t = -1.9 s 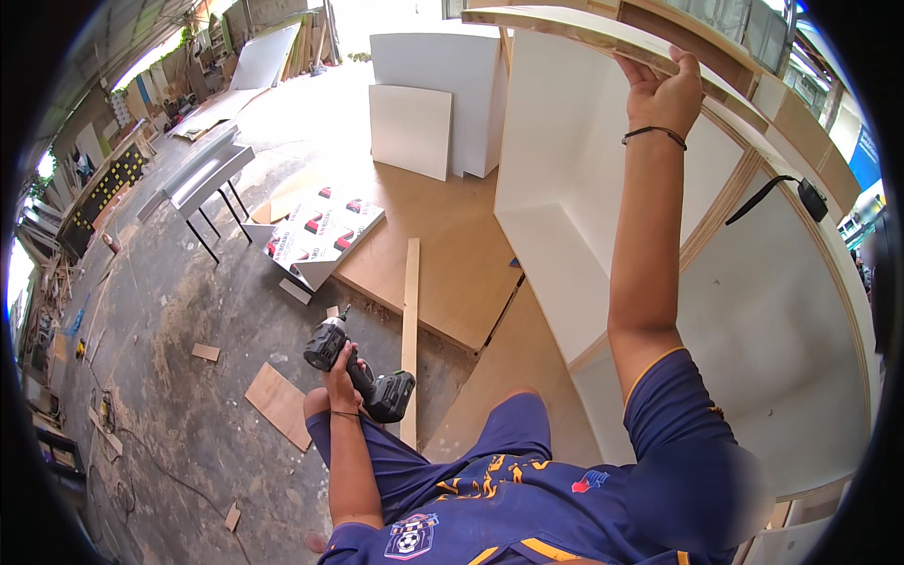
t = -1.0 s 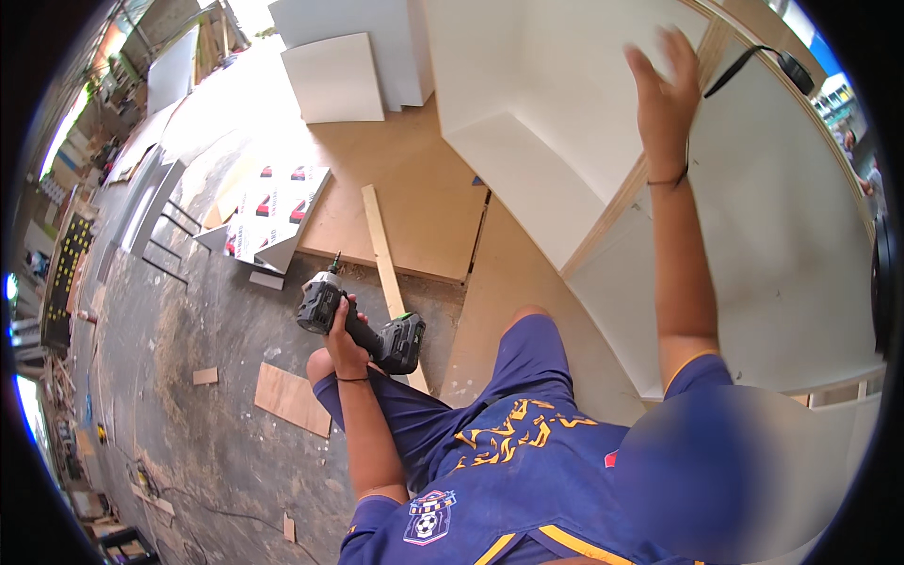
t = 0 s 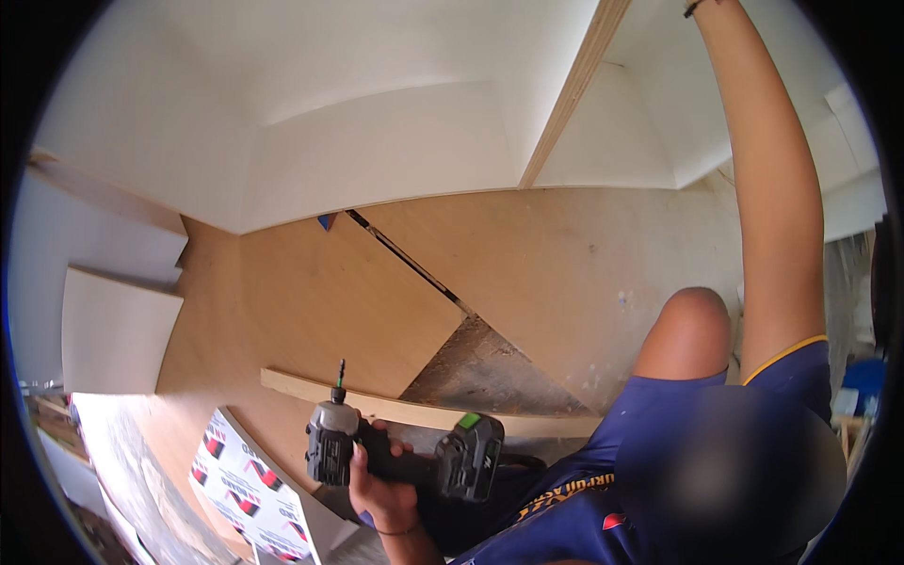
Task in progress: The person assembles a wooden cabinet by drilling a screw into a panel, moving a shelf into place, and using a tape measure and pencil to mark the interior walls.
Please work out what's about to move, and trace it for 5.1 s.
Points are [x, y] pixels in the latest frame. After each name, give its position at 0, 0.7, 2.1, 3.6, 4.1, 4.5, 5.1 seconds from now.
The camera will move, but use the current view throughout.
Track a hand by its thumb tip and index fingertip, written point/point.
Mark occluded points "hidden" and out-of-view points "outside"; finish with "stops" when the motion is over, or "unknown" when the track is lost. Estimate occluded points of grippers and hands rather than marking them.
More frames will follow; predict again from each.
black cordless drill: [393, 452] [351, 404] [380, 390] [370, 337] [396, 310] [424, 196] [483, 233]
left hand: [357, 448]/[358, 417] [317, 378]/[330, 359] [331, 382]/[333, 366] [377, 328]/[374, 330] [424, 258]/[399, 254] [466, 167]/[443, 157] [502, 259]/[522, 221]

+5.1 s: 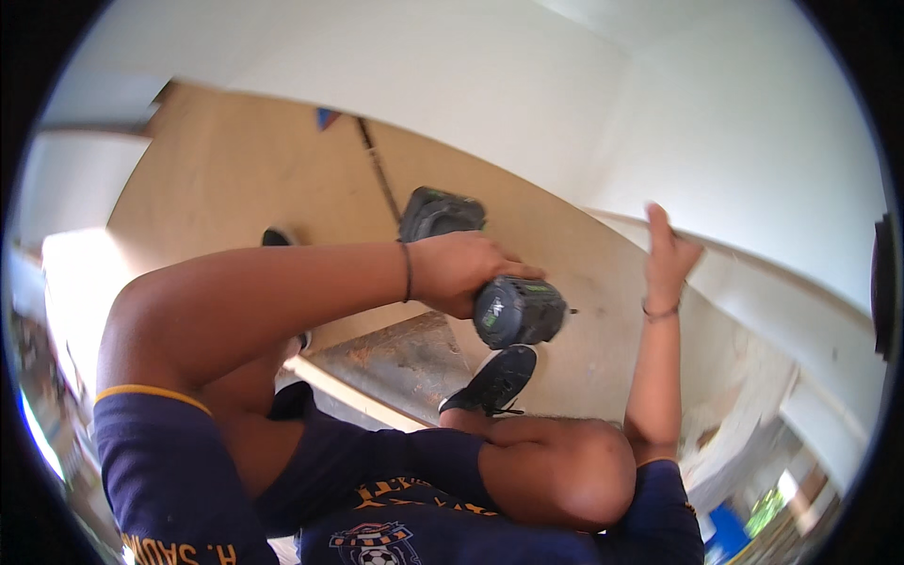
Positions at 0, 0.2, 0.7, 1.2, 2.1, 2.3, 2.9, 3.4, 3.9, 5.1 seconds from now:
black cordless drill: [487, 275] [520, 286] [577, 308] [608, 324] [641, 306] stops
small cardboard box of hardware in plastic: [678, 454] [678, 454] [678, 454] [678, 454] [668, 423] [659, 407] [636, 393] [634, 382] [620, 377] [622, 383]
left hand: [491, 304]/[542, 277] [527, 323]/[564, 291] [534, 310]/[576, 290] [539, 310]/[581, 284] [593, 292]/[615, 262] [588, 284]/[613, 269] [552, 211]/[548, 193] unknown
right hand: [650, 206]/[661, 201] [650, 191]/[655, 196] [646, 178]/[698, 145] [672, 318]/[675, 315] [625, 409]/[629, 407] [610, 394]/[613, 391] [629, 375]/[631, 375] [622, 371]/[625, 372] [624, 363]/[627, 359] [614, 426]/[617, 417]

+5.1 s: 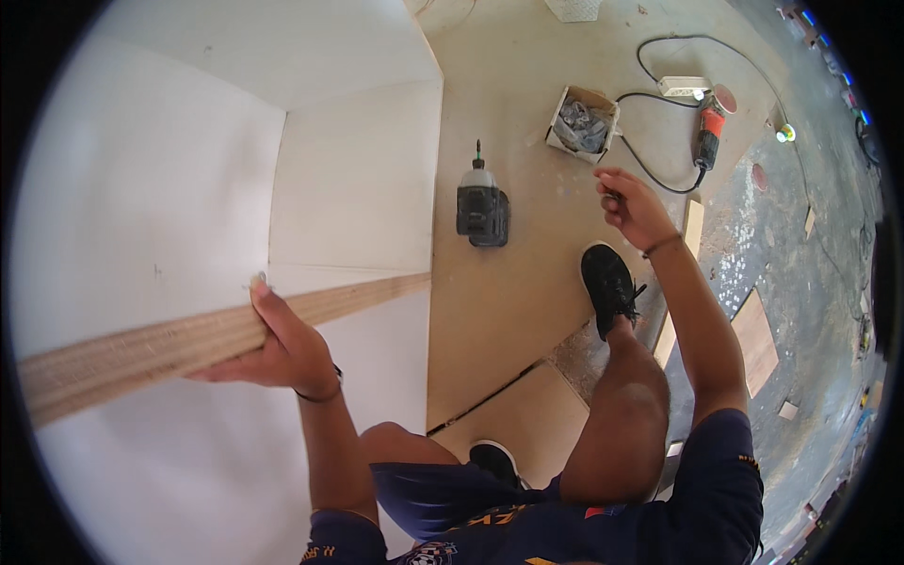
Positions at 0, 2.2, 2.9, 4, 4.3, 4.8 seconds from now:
black and yellow tape measure: hidden hidden [444, 313] [336, 337] [373, 336] [386, 379]
left hand: [252, 279]/[164, 359] [248, 239]/[236, 225] [431, 368]/[378, 302] [368, 371]/[340, 345] [385, 374]/[359, 346] [392, 407]/[360, 381]
right hand: [607, 178]/[598, 175] [601, 391]/[601, 336] [439, 364]/[427, 301] unknown

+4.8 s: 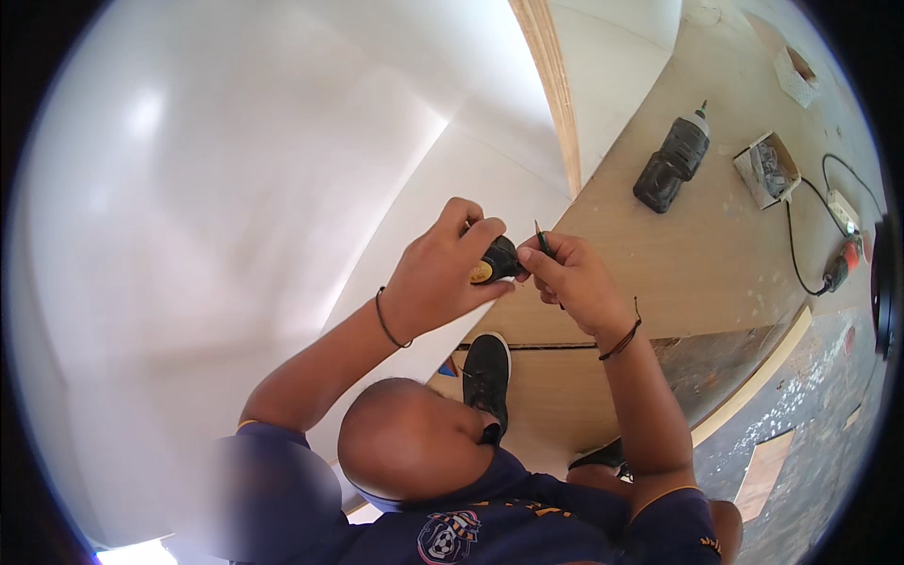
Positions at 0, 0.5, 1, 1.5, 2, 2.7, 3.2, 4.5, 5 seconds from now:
black and yellow tape measure: [494, 261] [482, 282] [376, 196] [388, 21] [399, 55] [430, 43] [415, 5] [536, 61] [525, 53]
dark pencil: [547, 254] [540, 249] [617, 222] [596, 226] [617, 197] [532, 179] [539, 181] [591, 107] [586, 96]
left hand: [506, 286]/[497, 230] [506, 280]/[493, 271] [379, 211]/[384, 192] [360, 39]/[356, 32] [387, 54]/[371, 54] [419, 26]/[409, 22] [422, 1]/outside [484, 28]/[461, 30] [487, 29]/[483, 25]
right hand: [523, 250]/[521, 263] [520, 269]/[525, 270] [599, 215]/[604, 214] [576, 216]/[578, 214] [594, 199]/[602, 181] [520, 168]/[529, 162] [532, 175]/[536, 171] [533, 96]/[576, 66] [525, 100]/[579, 74]

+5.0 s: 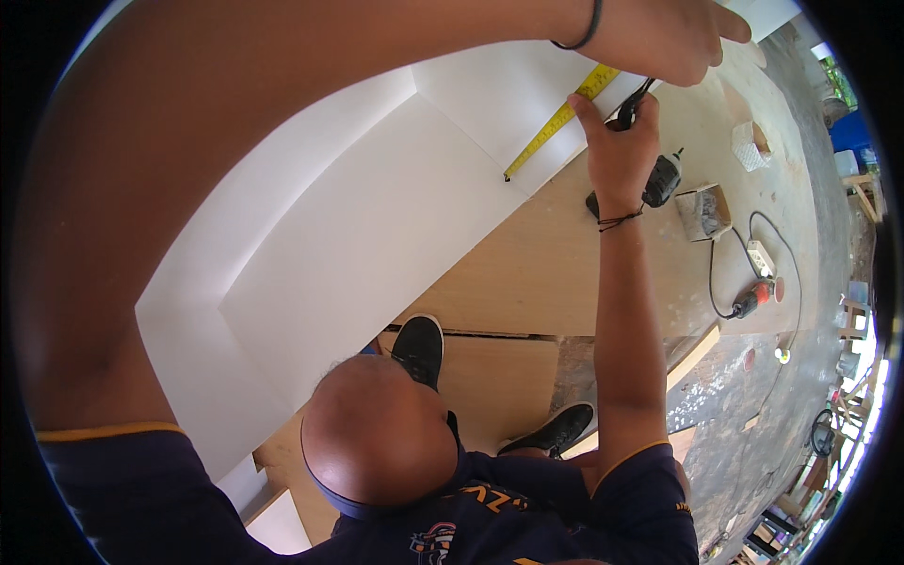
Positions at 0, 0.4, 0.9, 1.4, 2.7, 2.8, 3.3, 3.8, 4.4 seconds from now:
black and yellow tape measure: [614, 66] [606, 78] [630, 58] [621, 41] [606, 24] [599, 22] [612, 31] [612, 27] [605, 32]
dark pencil: [623, 117] [640, 107] [656, 113] [635, 101] [705, 138] [708, 144] [644, 128] [658, 150] [639, 112]
left hand: [640, 44]/[631, 37] [637, 59]/[632, 48] [652, 31]/[636, 23] [655, 17]/[634, 7] [648, 12]/[658, 14] [651, 16]/[660, 17] [665, 27]/[678, 26] [657, 36]/[674, 33] [662, 38]/[684, 32]
right hand: [571, 99]/[619, 97] [584, 87]/[632, 83] [577, 84]/[628, 82] [587, 87]/[635, 88] [695, 114]/[700, 109] [697, 122]/[698, 113] [574, 186]/[623, 96] [629, 114]/[630, 82] [618, 82]/[624, 69]

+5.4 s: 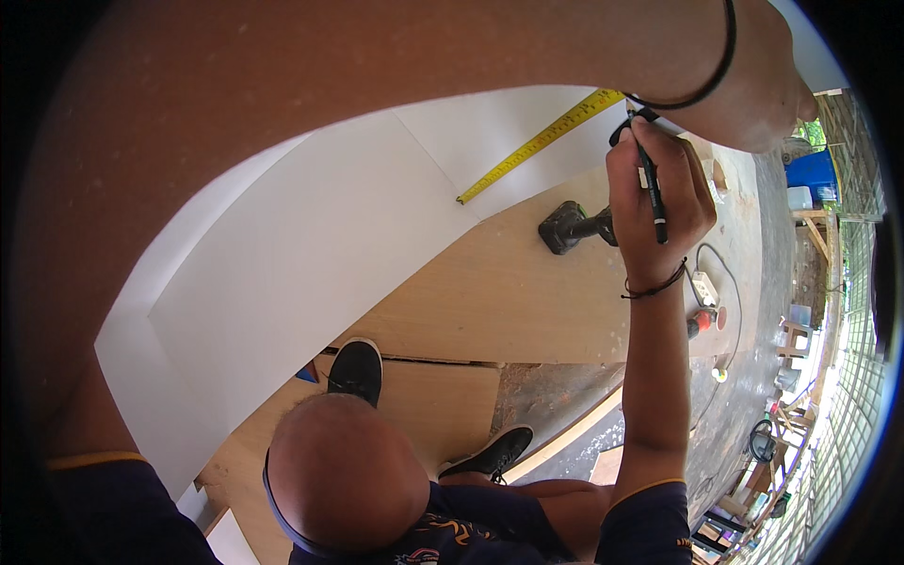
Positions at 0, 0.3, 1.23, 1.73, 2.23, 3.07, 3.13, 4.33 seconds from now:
black and yellow tape measure: [619, 92] [619, 91] [613, 88] [616, 87] [611, 83] [592, 116] [571, 118] [423, 186]
dark pencil: [648, 175] [649, 172] [645, 171] [646, 170] [643, 167] [712, 254] [693, 246] [515, 95]
left hand: [704, 112]/[725, 100] [680, 104]/[701, 109] [676, 97]/[700, 105] [671, 95]/[695, 103] [654, 86]/[678, 94] [669, 100]/[644, 82] [637, 88]/[601, 63] [385, 249]/[454, 141]
right hand: [631, 139]/[639, 125] [630, 137]/[638, 125] [629, 136]/[630, 119] [628, 136]/[631, 119] [625, 133]/[628, 115] [682, 203]/[699, 173] [638, 200]/[675, 167] [482, 95]/[447, 50]

